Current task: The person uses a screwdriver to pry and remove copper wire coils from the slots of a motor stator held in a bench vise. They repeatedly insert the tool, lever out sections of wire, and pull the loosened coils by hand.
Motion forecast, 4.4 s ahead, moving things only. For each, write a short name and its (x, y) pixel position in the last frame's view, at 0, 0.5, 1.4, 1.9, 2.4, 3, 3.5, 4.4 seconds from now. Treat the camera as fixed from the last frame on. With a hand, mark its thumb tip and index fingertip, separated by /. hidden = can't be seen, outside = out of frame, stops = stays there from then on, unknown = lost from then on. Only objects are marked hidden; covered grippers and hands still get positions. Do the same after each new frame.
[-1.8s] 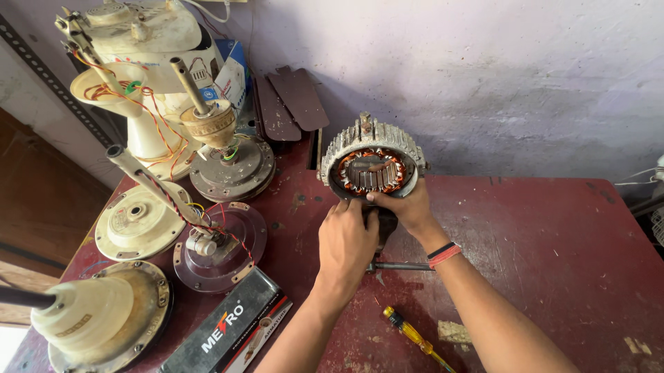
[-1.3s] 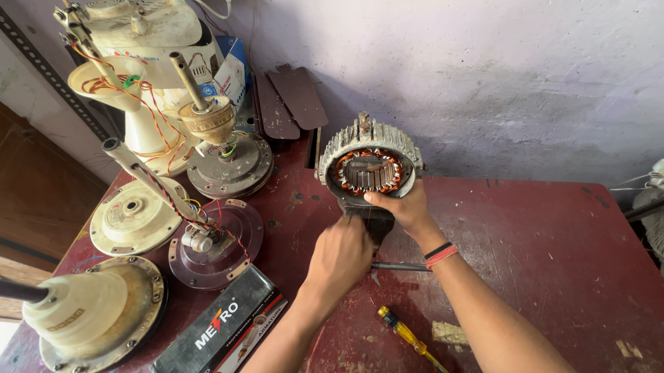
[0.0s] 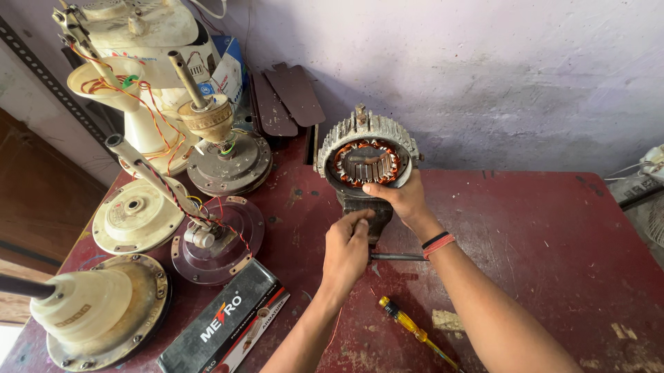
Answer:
thin copper wire strand: (337, 323) (352, 268) (358, 253) (361, 244) (361, 237) (362, 228) (360, 236) (356, 252)
left hand: (363, 221)/(369, 216) (331, 325)/(345, 327) (371, 201)/(372, 202) (344, 294)/(353, 289) (348, 295)/(340, 275) (350, 248)/(359, 241) (334, 246)/(307, 220) (367, 188)/(358, 163)
right hand: (366, 187)/(371, 165) (364, 188)/(370, 164) (368, 187)/(373, 166) (366, 188)/(373, 163) (366, 186)/(375, 159) (365, 189)/(370, 168) (369, 193)/(373, 163) (426, 352)/(430, 331)

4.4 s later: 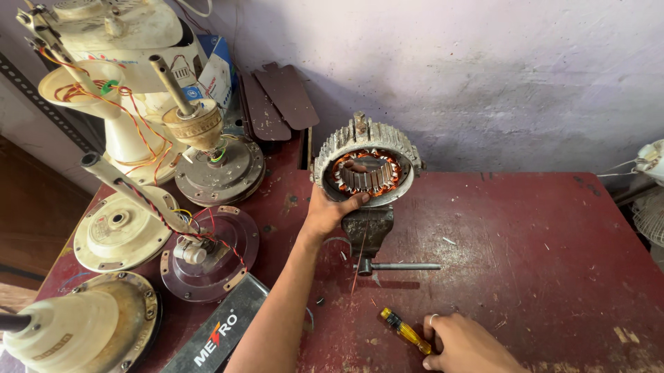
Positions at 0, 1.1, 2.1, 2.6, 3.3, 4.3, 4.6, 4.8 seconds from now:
yellow-handled screwdriver: (411, 336) (435, 167) (431, 197) (432, 244) (425, 260) (391, 258) (395, 254) (397, 258)
right hand: (431, 367)/(434, 344) (402, 180)/(419, 164) (401, 199)/(408, 188) (399, 221)/(416, 217) (394, 227)/(408, 228) (372, 218)/(380, 218) (377, 216)/(383, 216) (378, 221)/(384, 220)

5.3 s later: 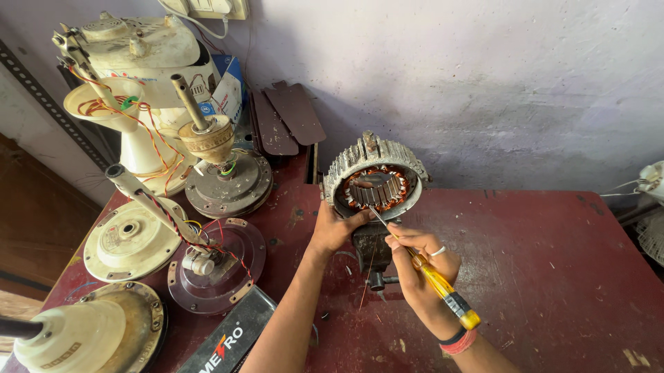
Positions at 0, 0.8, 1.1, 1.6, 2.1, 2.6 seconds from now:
yellow-handled screwdriver: (432, 276) (415, 281) (417, 278) (408, 281) (372, 268) (380, 268)
right hand: (395, 242)/(399, 241) (384, 239)/(390, 241) (384, 238)/(391, 237) (380, 236)/(385, 240) (359, 229)/(363, 227) (362, 227)/(365, 228)

